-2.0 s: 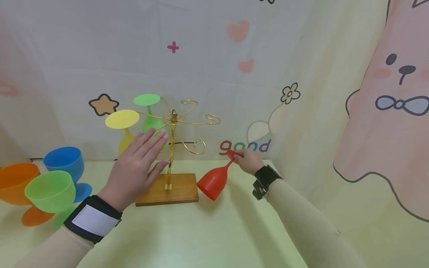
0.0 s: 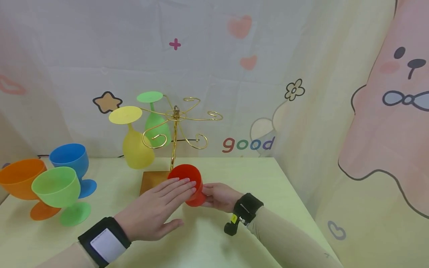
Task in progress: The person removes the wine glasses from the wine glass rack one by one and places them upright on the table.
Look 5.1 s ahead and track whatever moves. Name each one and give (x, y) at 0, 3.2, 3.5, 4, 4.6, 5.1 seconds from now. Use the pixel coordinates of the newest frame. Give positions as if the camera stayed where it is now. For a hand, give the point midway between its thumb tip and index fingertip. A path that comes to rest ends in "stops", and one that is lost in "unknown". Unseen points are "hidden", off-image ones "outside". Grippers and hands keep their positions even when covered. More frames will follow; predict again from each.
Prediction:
red plastic wine glass: (189, 185) hidden (57, 208) stops

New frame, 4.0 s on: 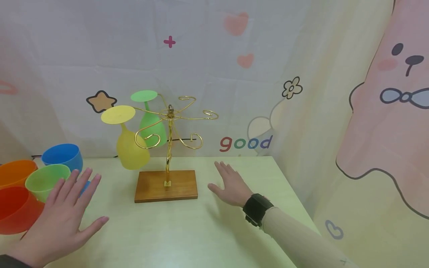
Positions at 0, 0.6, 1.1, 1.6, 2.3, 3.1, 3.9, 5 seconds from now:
yellow plastic wine glass: (130, 144) (130, 144) (130, 144) (130, 144) (130, 144) (130, 144) (132, 146) (141, 145)
left hand: (115, 196) (132, 206) (136, 212) unknown

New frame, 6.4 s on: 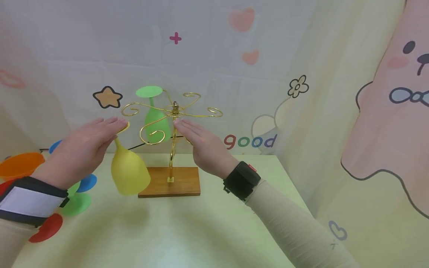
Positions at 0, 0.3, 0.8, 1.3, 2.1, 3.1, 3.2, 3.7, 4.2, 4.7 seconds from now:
yellow plastic wine glass: (127, 165) (132, 176) (155, 195) (176, 204) (184, 186) (184, 184) (184, 183) (188, 177) (215, 160) (240, 157)
left hand: (131, 133) (134, 143) (152, 158) (160, 171) (176, 192) (180, 194) (181, 194) (179, 188) (166, 174) (153, 174)
right hand: (191, 132) (201, 132) (214, 157) (215, 167) (203, 175) (194, 182) (194, 183) (200, 180) (223, 163) (246, 157)

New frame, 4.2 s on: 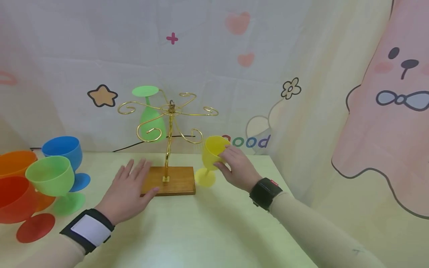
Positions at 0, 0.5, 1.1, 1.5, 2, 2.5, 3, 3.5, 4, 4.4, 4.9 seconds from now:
yellow plastic wine glass: (212, 158) (237, 155) (249, 159) (247, 162) (246, 163) (252, 158) stops
left hand: (162, 173) (149, 174) (145, 174) (146, 173) (146, 173) (147, 173) (147, 176) (147, 177) (148, 179) (150, 180) (142, 150)
right hand: (219, 162) (241, 157) (251, 158) (250, 160) (248, 156) (235, 144) (216, 139) (195, 141) (187, 143) (190, 137) (190, 136)

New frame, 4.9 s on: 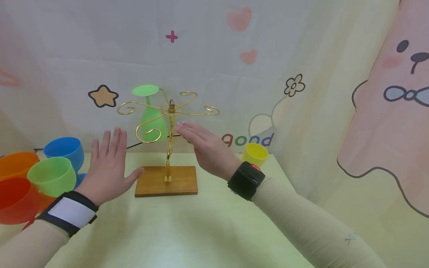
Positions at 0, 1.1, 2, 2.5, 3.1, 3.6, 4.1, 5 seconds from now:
green plastic wine glass: (152, 119) (154, 120) (159, 120) (158, 123) (149, 131) (138, 135) (132, 152) (145, 183)
left hand: (143, 150) (151, 99) (160, 97) (165, 101) (149, 107) (134, 107) (127, 122) (140, 148)

